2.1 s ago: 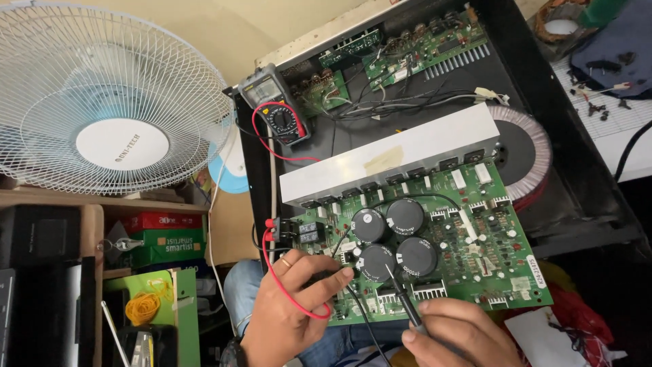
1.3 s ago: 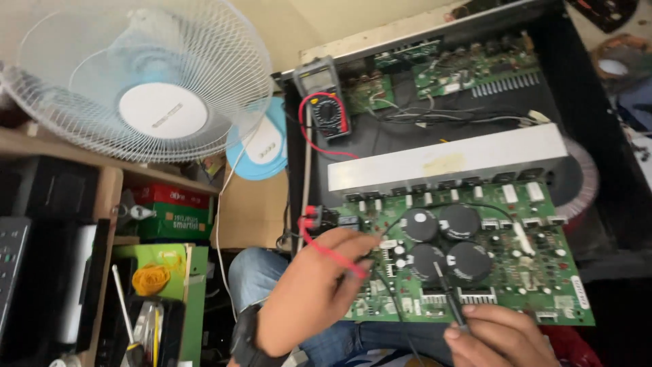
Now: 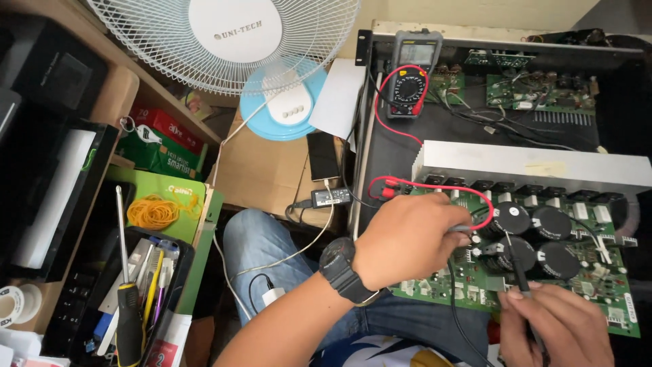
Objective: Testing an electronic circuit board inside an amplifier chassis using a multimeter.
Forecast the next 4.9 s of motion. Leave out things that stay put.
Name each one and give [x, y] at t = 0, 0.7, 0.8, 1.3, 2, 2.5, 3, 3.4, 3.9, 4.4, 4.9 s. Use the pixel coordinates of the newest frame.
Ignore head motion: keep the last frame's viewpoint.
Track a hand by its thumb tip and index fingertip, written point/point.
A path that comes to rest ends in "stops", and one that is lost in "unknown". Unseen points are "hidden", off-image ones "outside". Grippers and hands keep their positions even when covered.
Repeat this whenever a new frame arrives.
green amplifier circuit board with aluminium heatsink: [525, 234] [525, 234] [525, 234] [525, 234] [525, 234] [525, 234] [525, 234] [525, 234] [520, 237] [525, 228] [529, 167]
multimeter probe with red lead: [458, 229] [449, 227] [450, 227] [451, 228] [453, 228] [419, 244] [386, 297] [315, 307] [375, 297] [370, 291] [380, 198]
multimeter probe with black lead: [522, 280] [513, 280] [513, 280] [513, 280] [524, 288] [554, 351] [432, 344] [404, 350] [525, 365] [544, 352] [589, 247]
left hand: [461, 236]/[460, 236] [462, 239]/[452, 232] [461, 239]/[450, 234] [465, 239]/[457, 231] [470, 238]/[459, 237] [399, 245]/[453, 244] [386, 295]/[424, 285] [324, 326]/[358, 289] [400, 306]/[413, 265] [389, 277]/[403, 263] [404, 192]/[406, 167]
right hand: [499, 301]/[510, 293] [502, 304]/[505, 298] [503, 305]/[505, 300] [504, 307]/[506, 302] [514, 311]/[515, 309] [524, 347]/[536, 337] [429, 348]/[434, 336] [406, 360]/[405, 339] [510, 325]/[523, 320] [555, 310]/[548, 309] [612, 188]/[615, 196]

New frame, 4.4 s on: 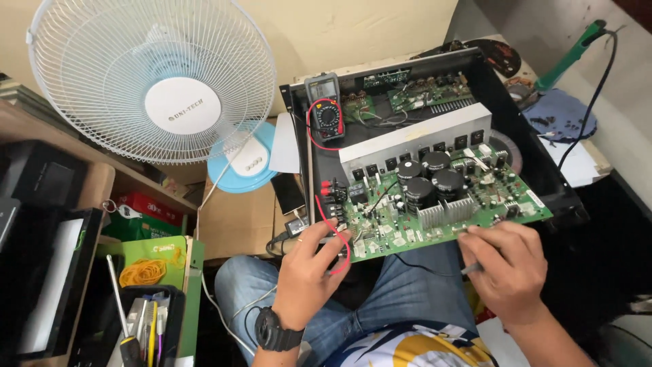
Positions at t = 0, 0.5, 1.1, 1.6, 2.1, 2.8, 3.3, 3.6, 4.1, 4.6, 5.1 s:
green amplifier circuit board with aluminium heatsink: [438, 186] [411, 137] [385, 109] [391, 98] [403, 100] [406, 102] [407, 97] [407, 97] [405, 108] [401, 82] [400, 55]
multimeter probe with red lead: [331, 267] [311, 188] [296, 133] [307, 134] [305, 139] [318, 148] [348, 197] [335, 188] [304, 150] [290, 162] [297, 141]
multimeter probe with black lead: [473, 268] [453, 173] [419, 109] [428, 117] [470, 127] [469, 125] [374, 194] [354, 188] hidden hidden hidden
left hand: [345, 253]/[348, 234] [327, 179]/[320, 160] [311, 124]/[303, 103] [326, 125]/[311, 92] [323, 133]/[300, 98] [335, 146]/[322, 127] [373, 199]/[374, 174] [346, 188]/[350, 183] [327, 138]/[318, 130] [319, 161]/[301, 160] [328, 131]/[310, 138]
right hand: [470, 234]/[463, 234] [444, 129]/[451, 134] [407, 76]/[407, 68] [415, 80]/[412, 58] [460, 109]/[487, 65] [457, 118]/[487, 76] [392, 200]/[380, 181] [427, 152]/[418, 128] [486, 75]/[488, 75] [487, 8]/[486, 14] outside

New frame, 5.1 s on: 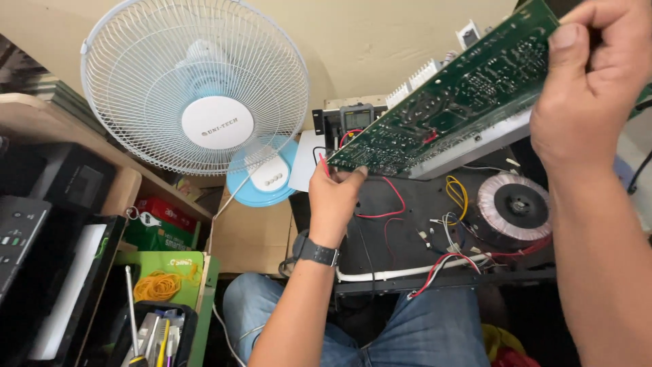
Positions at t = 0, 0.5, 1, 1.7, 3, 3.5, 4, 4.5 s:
green amplifier circuit board with aluminium heatsink: [453, 110] [445, 101] [459, 82] [544, 129] [589, 196] [585, 193] [548, 182] [515, 188]
multimeter probe with red lead: [330, 175] [338, 168] [355, 169] [384, 207] [440, 262] [474, 255] [464, 254] [371, 226]
multimeter probe with black lead: hidden hidden [398, 233] [398, 233] [398, 233] [398, 233] [398, 233] [405, 248]
left hand: [363, 169]/[344, 174] [366, 169]/[354, 166] [381, 165]/[376, 163] [416, 215]/[425, 183] [464, 259]/[467, 251] [496, 253]/[502, 223] [491, 253]/[488, 216] [389, 229]/[389, 233]
right hand: [573, 19]/[567, 38] [544, 14]/[540, 27] [584, 3]/[579, 11] outside outside outside [647, 83]/[632, 89] [603, 89]/[589, 93]

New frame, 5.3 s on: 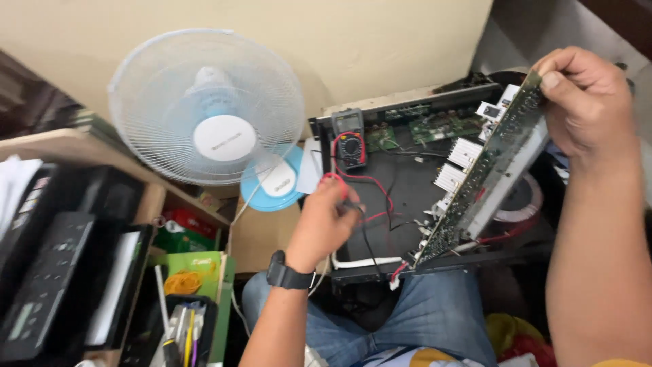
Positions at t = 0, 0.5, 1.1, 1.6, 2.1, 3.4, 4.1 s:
green amplifier circuit board with aluminium heatsink: [487, 173] [468, 177] [477, 169] [489, 170] [450, 168] [393, 168] [386, 171]
multimeter probe with red lead: [344, 202] [312, 251] [395, 262] [414, 278] [394, 249] [342, 213] [347, 209]
multimeter probe with black lead: [351, 205] [315, 252] [400, 266] [414, 284] [397, 257] [347, 218] [351, 210]
left hand: [357, 210]/[355, 205] [327, 230]/[333, 212] [428, 274]/[419, 233] [447, 299]/[433, 225] [413, 270]/[413, 203] [354, 221]/[362, 199] [350, 211]/[346, 203]
right hand: [544, 76]/[542, 75] [502, 81]/[502, 90] [539, 91]/[530, 95] [566, 88]/[559, 89] [470, 68]/[475, 82] [372, 91]/[372, 94] [359, 97]/[361, 102]

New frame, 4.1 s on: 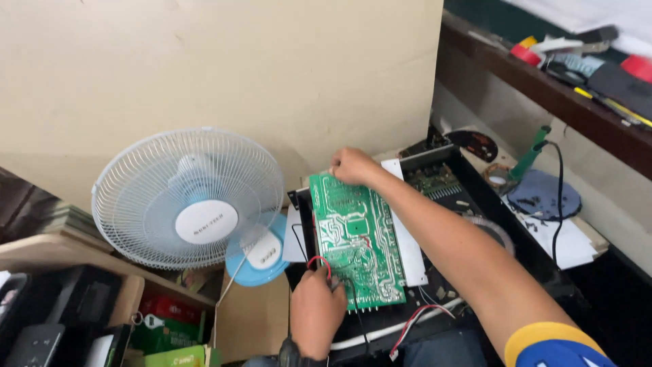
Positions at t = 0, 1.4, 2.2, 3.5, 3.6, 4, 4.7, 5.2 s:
green amplifier circuit board with aluminium heatsink: [365, 236] [364, 249] [364, 250] [370, 254] stops
multimeter probe with red lead: [331, 280] [295, 271] [302, 264] [313, 261] [315, 264] [304, 275] [328, 284] [303, 291]
multimeter probe with black lead: [335, 282] [294, 275] [302, 270] [313, 273] [317, 275] [303, 284] [361, 279] [395, 270]
left hand: [334, 283]/[330, 274] [306, 265]/[317, 254] [311, 268]/[312, 251] [319, 269]/[321, 255] [319, 270]/[323, 256] [313, 270]/[326, 261] [352, 312]/[342, 249] [314, 286]/[321, 279]
right hand: [330, 169]/[333, 174] [352, 172]/[355, 165] [390, 216]/[403, 216] [394, 229]/[404, 220] [399, 231]/[407, 219] [404, 234]/[410, 217] [365, 279]/[353, 271] [377, 279]/[374, 277]

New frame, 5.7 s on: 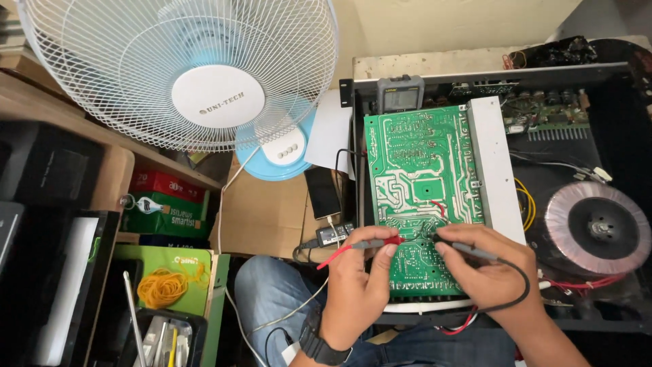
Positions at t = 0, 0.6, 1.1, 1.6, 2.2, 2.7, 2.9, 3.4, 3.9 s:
multimeter probe with red lead: [377, 243] [391, 244] [395, 244] stops
multimeter probe with black lead: [469, 249] [461, 252] [465, 247] [468, 244] [470, 245] [481, 259] [479, 261] [475, 256] [473, 255]
left hand: [387, 246]/[392, 233] [399, 246]/[402, 236] [402, 246]/[405, 236] [405, 244]/[407, 231] [406, 243]/[408, 231] [408, 242]/[410, 231] [408, 242]/[412, 236] [406, 243]/[405, 235] [407, 242]/[406, 233]
right hand: [442, 247]/[439, 236] [437, 249]/[432, 242] [439, 247]/[435, 230] [442, 245]/[437, 230] [446, 245]/[440, 230] [456, 258]/[448, 243] stops

